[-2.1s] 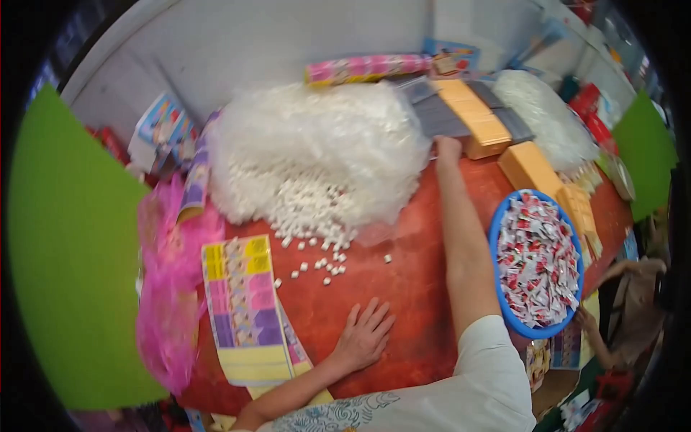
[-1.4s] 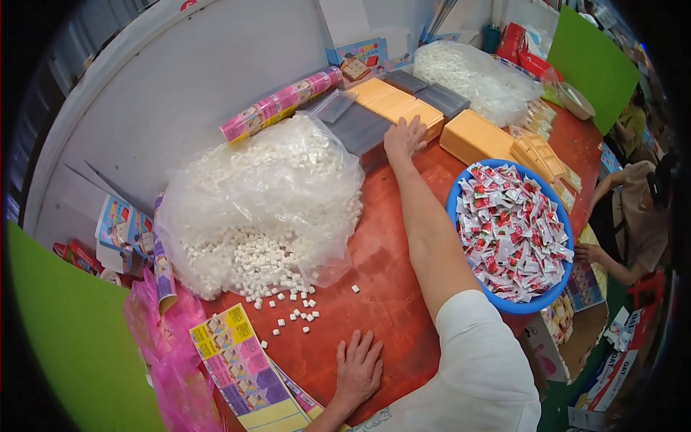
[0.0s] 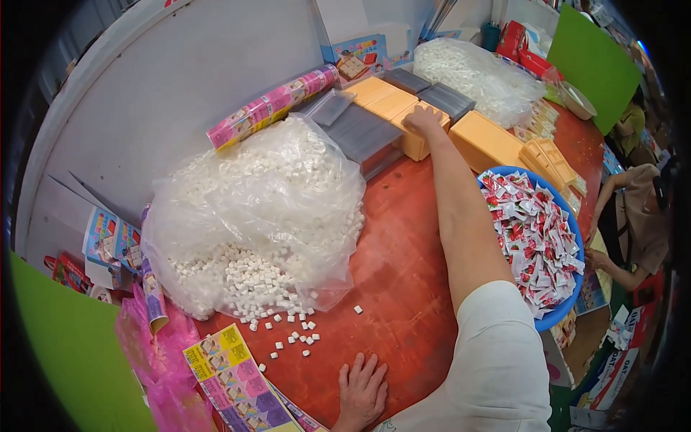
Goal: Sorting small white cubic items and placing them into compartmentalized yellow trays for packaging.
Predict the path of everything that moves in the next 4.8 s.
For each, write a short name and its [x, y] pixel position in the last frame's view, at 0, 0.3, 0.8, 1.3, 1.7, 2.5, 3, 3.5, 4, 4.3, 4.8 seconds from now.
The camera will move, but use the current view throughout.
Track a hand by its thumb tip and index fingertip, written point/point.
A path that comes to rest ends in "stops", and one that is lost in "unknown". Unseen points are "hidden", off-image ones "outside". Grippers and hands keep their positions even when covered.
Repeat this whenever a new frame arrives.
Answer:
stack of yellow trays: [424, 131] [418, 133] [411, 138] [427, 156] [414, 177] [407, 328] [386, 357] [404, 360] [372, 364] [372, 393] [369, 385]
loose white cubes: [289, 332] [289, 332] [289, 332] [289, 332] [289, 332] [289, 332] [289, 332] [289, 320] [274, 341] stops
left hand: [387, 383]/[385, 367] [382, 384]/[381, 368] [380, 384]/[378, 367] [381, 381]/[380, 364] [382, 379]/[380, 362] [358, 362]/[351, 344] [350, 343]/[350, 328] [351, 315]/[344, 294] [339, 371]/[321, 344] [370, 395]/[329, 366] [373, 392]/[344, 361]
right hand: [404, 123]/[412, 110] [400, 127]/[407, 117] [399, 129]/[404, 113] [405, 128]/[418, 118] [396, 149]/[414, 129] [372, 330]/[350, 309] [399, 369]/[397, 339] [414, 375]/[421, 345] [381, 374]/[387, 342] [382, 395]/[382, 362] [383, 382]/[391, 358]

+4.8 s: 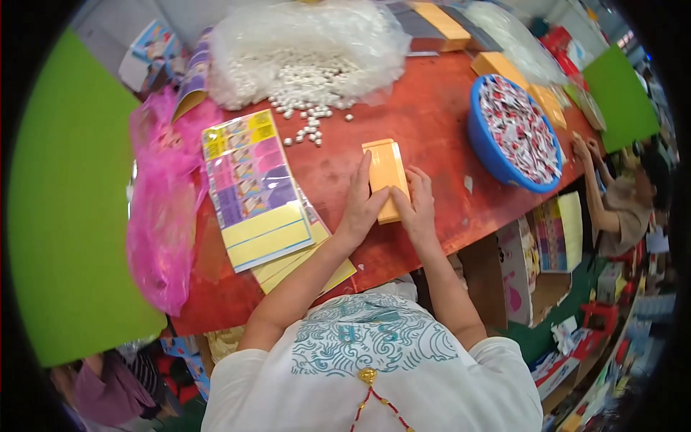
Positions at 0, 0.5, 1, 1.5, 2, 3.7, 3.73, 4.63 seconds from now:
stack of yellow trays: [385, 179] [394, 193] [392, 196] [400, 169] [414, 159] stops
yellow compartment tray: hidden hidden hidden [437, 165] [374, 207] [330, 189] stops
yellow compartment tray: hidden hidden hidden hidden hidden [418, 147] [423, 142] [382, 178]
left hand: [386, 190]/[368, 153] [407, 213]/[400, 174] [408, 217]/[399, 174] [396, 179]/[385, 148] [370, 193]/[362, 166] [373, 217]/[372, 189] [374, 217]/[373, 190] [377, 213]/[380, 188]
right hand: [393, 189]/[405, 171] [411, 194]/[411, 197] [417, 196]/[416, 198] [444, 162]/[443, 164] [384, 202]/[380, 204] [425, 169]/[430, 172] [428, 168]/[434, 171] [424, 163]/[428, 166]

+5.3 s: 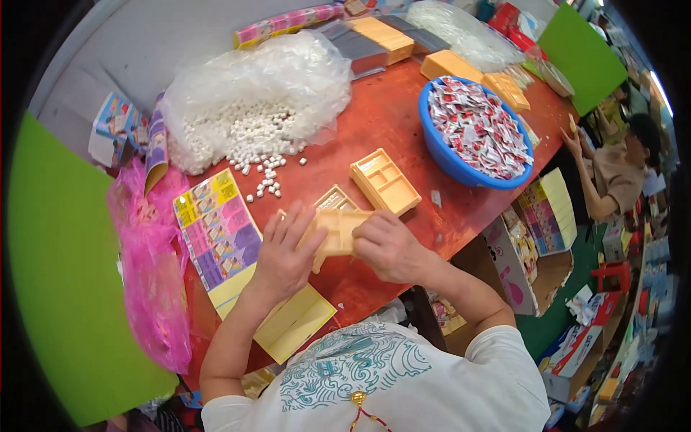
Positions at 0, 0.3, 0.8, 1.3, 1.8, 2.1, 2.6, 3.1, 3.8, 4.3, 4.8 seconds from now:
stack of yellow trays: [385, 184] [385, 184] [406, 174] [413, 172] stops
yellow compartment tray: [337, 203] [337, 203] [337, 203] [337, 203] [337, 203] [337, 203] [337, 203] [337, 203] [337, 203] [337, 203] [355, 231]
yellow compartment tray: [341, 232] [327, 239] [337, 161] [337, 157] [337, 157] [337, 157] [337, 157] [337, 157] [337, 157] [329, 153] [348, 163]
loose white cubes: [267, 179] [267, 179] [267, 179] [267, 179] [267, 179] [267, 179] [267, 179] [267, 179] [258, 151] [247, 158] [254, 157]
left hand: [308, 250]/[320, 224] [299, 264]/[307, 245] [343, 181]/[351, 159] [309, 145]/[324, 124] [279, 120]/[287, 114] [236, 156]/[242, 127] [193, 106]/[193, 106] [265, 191]/[270, 160] [291, 176]/[296, 153] [287, 169]/[286, 149] [351, 242]/[351, 212]
right hand: [362, 249]/[363, 244] [369, 220]/[367, 194] [395, 199]/[393, 180] [405, 204]/[399, 186] [298, 139]/[296, 109] [307, 77]/[309, 79] [304, 37]/[303, 38] [312, 131]/[308, 117] [319, 123]/[317, 113] [329, 173]/[333, 161] [354, 182]/[353, 169]

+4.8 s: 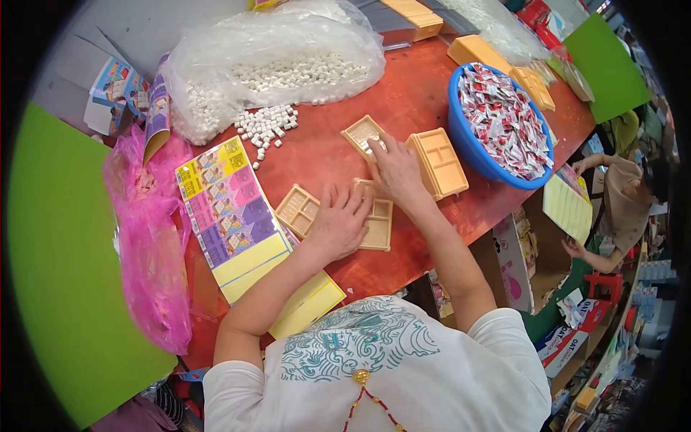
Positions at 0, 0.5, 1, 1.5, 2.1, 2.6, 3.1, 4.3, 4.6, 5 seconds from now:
yellow compartment tray: [303, 213] [303, 213] [303, 213] [303, 213] [303, 213] [303, 213] [292, 203] [306, 220] [307, 188] [311, 175]
yellow compartment tray: [373, 216] [342, 174] [341, 168] [350, 177] [349, 185] [350, 157] stops
yellow compartment tray: [369, 141] [383, 158] [391, 153] [391, 153] [390, 155] [386, 148] [385, 148] [385, 148] [385, 148] [388, 143]
left hand: [364, 225]/[367, 194] [339, 180]/[327, 155] [337, 201]/[336, 188] [322, 197]/[325, 192] [354, 210]/[354, 183] [352, 212]/[347, 180] [313, 236]/[314, 220] [281, 203]/[278, 195] [278, 204]/[273, 183] [327, 202]/[323, 171]
right hand: [372, 162]/[372, 147] [385, 192]/[386, 177] [350, 162]/[346, 144] [337, 155]/[331, 144] [380, 178]/[385, 169] [371, 181]/[372, 160] [324, 200]/[312, 183] [346, 227]/[334, 211] [334, 212]/[319, 189] [367, 168]/[374, 143]

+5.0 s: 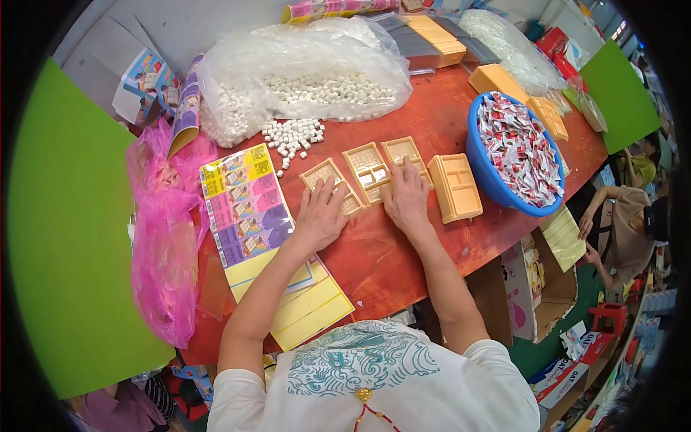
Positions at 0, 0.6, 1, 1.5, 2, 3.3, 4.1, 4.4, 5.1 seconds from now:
yellow compartment tray: [331, 188] [340, 176] [346, 176] stops
yellow compartment tray: [370, 174] [371, 155] stops
yellow compartment tray: [407, 163] [404, 141] stops
yellow, pink and purple sticker sheet: [253, 224] [253, 224] [253, 224] [253, 224] [253, 223] [277, 223] [282, 218] [284, 224] [281, 238]
blue, purple and pink sticker sheet: [306, 300] [306, 300] [306, 300] [306, 300] [306, 300] [306, 300] [306, 300] [280, 301] [290, 309]
left hand: [344, 216]/[342, 185] [363, 201]/[360, 170] [402, 228]/[408, 199] [396, 252]/[399, 226] [222, 238]/[209, 222] [248, 302]/[234, 286] [270, 335]/[270, 320] [272, 334]/[271, 321] [249, 310]/[238, 294]
right hand: [385, 186]/[393, 162] [390, 177]/[394, 154] [450, 222]/[456, 212] [460, 208]/[465, 209] [455, 204]/[459, 198] [318, 245]/[310, 222] [320, 246]/[307, 228] [325, 249]/[312, 233] [328, 256]/[316, 240]

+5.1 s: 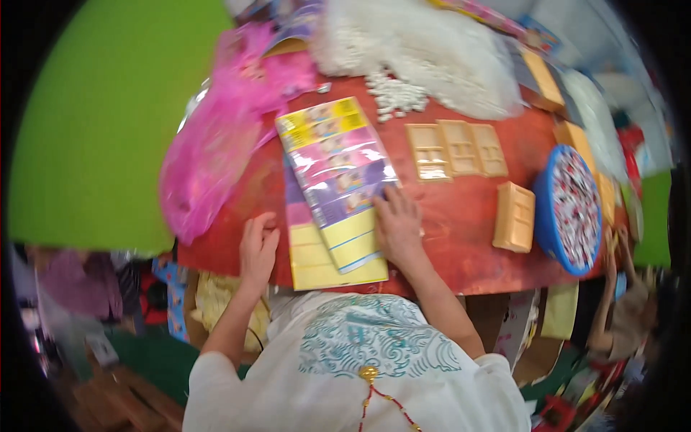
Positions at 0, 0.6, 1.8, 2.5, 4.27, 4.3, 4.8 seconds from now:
yellow, pink and purple sticker sheet: [339, 181] [342, 181] [351, 171] [351, 171] [336, 194] [335, 193] [472, 213]
blue, purple and pink sticker sheet: [313, 240] [313, 240] [313, 240] [313, 240] hidden hidden [347, 207]
clear plastic lid: hidden hidden [238, 185] [532, 155] [512, 142] [512, 142] hidden
left hand: [278, 234]/[274, 214] [285, 199]/[295, 175] [194, 225]/[203, 217] [402, 170]/[410, 171] [287, 174]/[291, 155] [290, 175]/[295, 155] [312, 161]/[310, 134]
right hand: [380, 217]/[377, 197] [379, 219]/[377, 199] [252, 206]/[251, 196] [528, 142]/[524, 142] [369, 169]/[364, 163] [373, 169]/[368, 163] [508, 227]/[505, 209]

